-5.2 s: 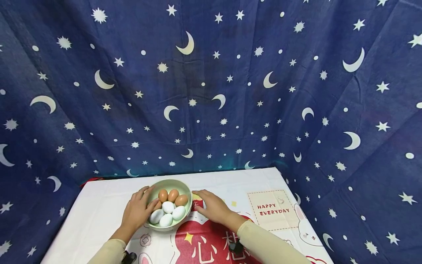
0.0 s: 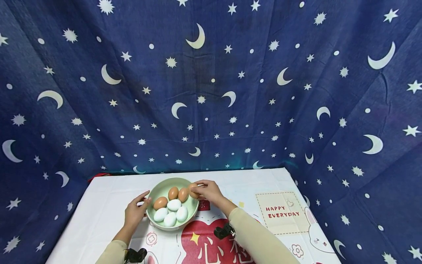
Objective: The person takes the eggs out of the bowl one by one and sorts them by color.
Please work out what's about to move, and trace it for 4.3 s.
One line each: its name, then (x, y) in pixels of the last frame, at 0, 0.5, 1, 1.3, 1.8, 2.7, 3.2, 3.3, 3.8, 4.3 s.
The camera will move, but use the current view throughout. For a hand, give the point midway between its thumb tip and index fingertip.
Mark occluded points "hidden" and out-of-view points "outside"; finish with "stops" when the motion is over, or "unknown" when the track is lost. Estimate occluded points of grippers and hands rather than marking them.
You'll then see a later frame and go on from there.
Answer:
brown egg: (194, 191) (206, 188) (224, 189) (231, 191) stops
right hand: (193, 188) (207, 186) (225, 186) (232, 189) (233, 191) (232, 191) (232, 191) (232, 191) (232, 191) (231, 185)

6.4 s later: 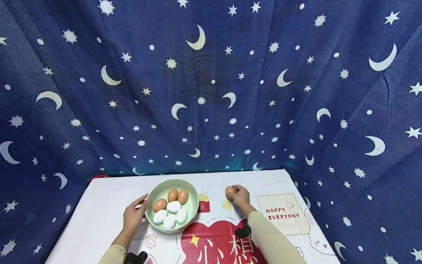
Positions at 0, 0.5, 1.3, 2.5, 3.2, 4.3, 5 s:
right hand: (232, 192) (231, 191) (220, 180) (183, 190) (181, 194) stops

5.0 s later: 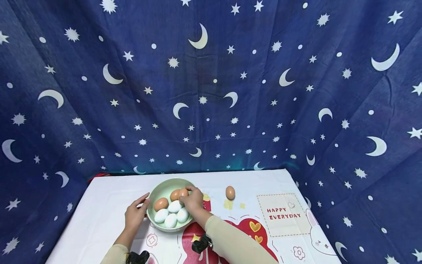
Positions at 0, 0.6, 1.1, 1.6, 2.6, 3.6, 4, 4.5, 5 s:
brown egg: (183, 194) (185, 197) (195, 196) (211, 191) (242, 185) (242, 192) stops
right hand: (184, 195) (186, 198) (197, 197) (213, 192) (245, 186) (246, 191) stops

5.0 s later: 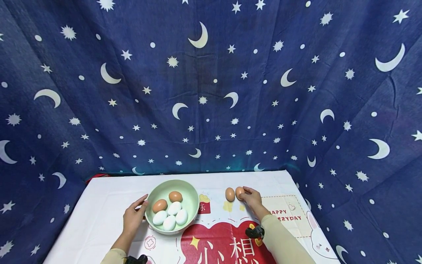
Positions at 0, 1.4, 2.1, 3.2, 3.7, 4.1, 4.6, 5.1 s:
right hand: (244, 192) (247, 185) (212, 174) (178, 190) (176, 192) (175, 195) stops

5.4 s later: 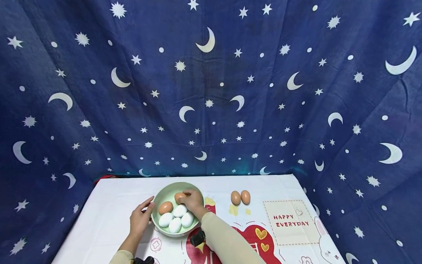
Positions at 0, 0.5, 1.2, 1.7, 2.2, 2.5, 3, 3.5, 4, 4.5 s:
brown egg: (180, 198) (179, 195) (185, 198) (198, 199) (223, 194) (239, 188) (257, 186) (258, 192) (257, 196) (256, 196)
right hand: (181, 197) (179, 195) (185, 199) (199, 198) (223, 192) (241, 188) (259, 185) (261, 190) (260, 195) (259, 195)

